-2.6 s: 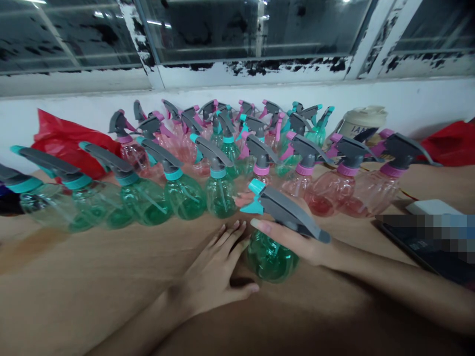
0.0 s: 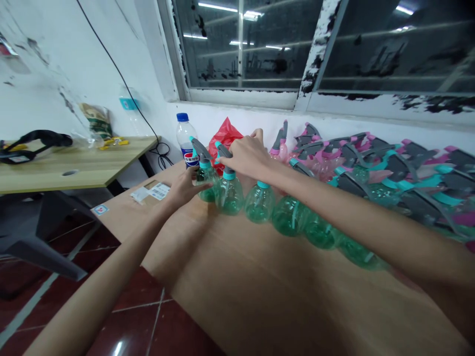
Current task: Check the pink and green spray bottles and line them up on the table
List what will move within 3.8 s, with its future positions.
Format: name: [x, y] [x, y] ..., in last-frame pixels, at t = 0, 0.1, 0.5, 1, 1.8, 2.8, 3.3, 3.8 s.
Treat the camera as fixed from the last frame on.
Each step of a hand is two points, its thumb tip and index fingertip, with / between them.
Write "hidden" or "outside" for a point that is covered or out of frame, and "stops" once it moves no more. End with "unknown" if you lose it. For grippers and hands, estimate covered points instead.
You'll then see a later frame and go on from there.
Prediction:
green spray bottle with grey trigger: [206, 181] [206, 179] [211, 171] stops
green spray bottle with grey trigger: [229, 190] [228, 191] [274, 244] outside outside hidden hidden hidden
left hand: [213, 184]/[206, 171] [210, 181]/[201, 170] [264, 269]/[246, 216] outside/[449, 338] [432, 345]/[421, 288] outside/[427, 309] outside/[420, 306] outside/[433, 310]
right hand: [219, 156]/[232, 164] [216, 156]/[231, 164] [259, 197]/[292, 216] outside outside outside outside outside

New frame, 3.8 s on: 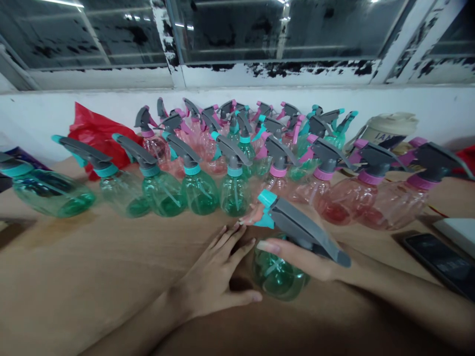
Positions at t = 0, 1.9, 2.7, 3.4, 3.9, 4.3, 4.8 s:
right hand: [259, 247]/[249, 232] [259, 246]/[250, 221] [263, 246]/[247, 216] [260, 237]/[248, 207] [260, 238]/[245, 207] [261, 238]/[246, 218] [262, 244]/[247, 216]

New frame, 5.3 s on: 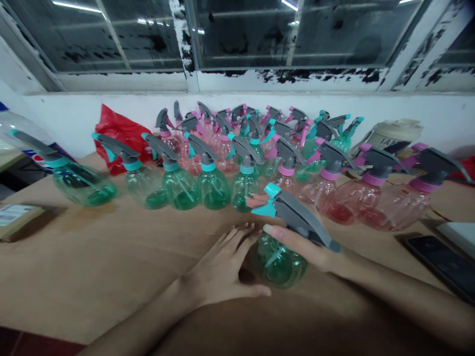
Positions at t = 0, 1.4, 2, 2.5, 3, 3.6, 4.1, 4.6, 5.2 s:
green spray bottle with grey trigger: [283, 248] [73, 278] [90, 213] [105, 195] [106, 184] stops
green spray bottle with grey trigger: [143, 182] [143, 182] [143, 182] [141, 193] [134, 215] [217, 244] [282, 244] [282, 239] [282, 232]
left hand: [271, 298]/[262, 229] [111, 287]/[101, 249] [100, 217]/[78, 204] [111, 199]/[94, 184] [93, 218]/[79, 197] [225, 271]/[212, 226] [296, 280]/[285, 224] [250, 239]/[257, 224] [256, 248]/[257, 225]
right hand: [266, 233]/[253, 205] outside/[27, 250] [77, 164]/[94, 158] [105, 156]/[128, 160] [86, 181]/[118, 183] [206, 249]/[202, 197] [275, 229]/[256, 204] unknown

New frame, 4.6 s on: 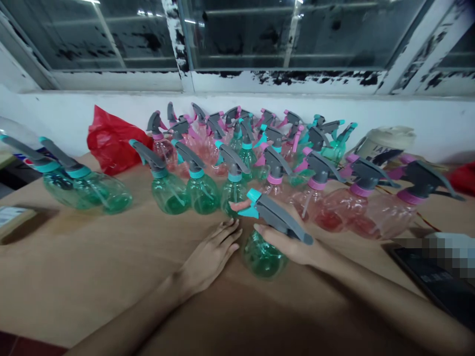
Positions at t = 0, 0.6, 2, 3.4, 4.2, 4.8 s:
left hand: [238, 247]/[246, 232] [243, 256]/[246, 233] stops

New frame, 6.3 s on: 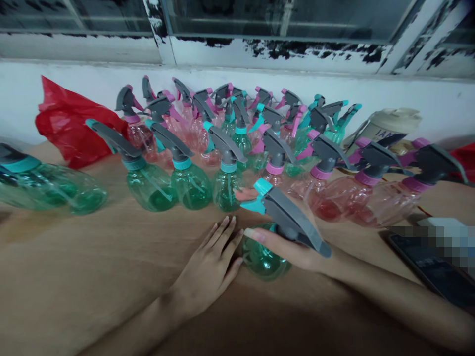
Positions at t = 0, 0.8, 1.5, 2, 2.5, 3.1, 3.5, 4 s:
green spray bottle with grey trigger: [267, 241] [269, 242] [265, 248] [166, 290] [77, 240] [104, 195] [99, 194] [102, 186]
green spray bottle with grey trigger: [148, 182] [148, 182] [148, 182] [148, 182] [148, 182] [137, 193] [129, 200] [120, 249]
left hand: [239, 258]/[244, 232] [239, 259]/[244, 232] [249, 277]/[246, 234] [194, 320]/[178, 249] [76, 253]/[63, 229] [104, 204]/[84, 185] [101, 206]/[75, 182] [138, 276]/[118, 228]
right hand: [246, 237]/[239, 201] [249, 235]/[241, 205] [250, 240]/[243, 201] [84, 319]/[104, 249] outside/[24, 204] [103, 158]/[128, 148] [92, 161]/[128, 159] [69, 205]/[120, 197]

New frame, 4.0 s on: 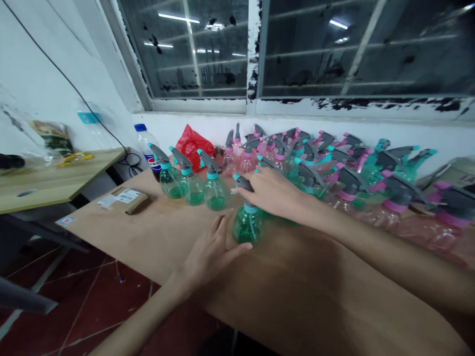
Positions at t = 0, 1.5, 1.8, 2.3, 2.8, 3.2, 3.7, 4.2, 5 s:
green spray bottle with grey trigger: [248, 221] [362, 262] [365, 262] [369, 262] [375, 270] [367, 266] stops
left hand: [248, 243]/[237, 210] [336, 302]/[334, 246] [337, 310]/[332, 249] [337, 307]/[331, 250] [337, 307]/[331, 248] [333, 307]/[331, 250] [334, 308]/[331, 250] [335, 306]/[336, 245] [336, 299]/[335, 244]
right hand: [235, 189]/[246, 191] [366, 241]/[349, 210] [371, 243]/[350, 213] [372, 240]/[359, 225] [380, 243]/[366, 233] [369, 241]/[359, 226] [370, 242]/[360, 224] [371, 238]/[372, 240] [368, 243]/[360, 218]

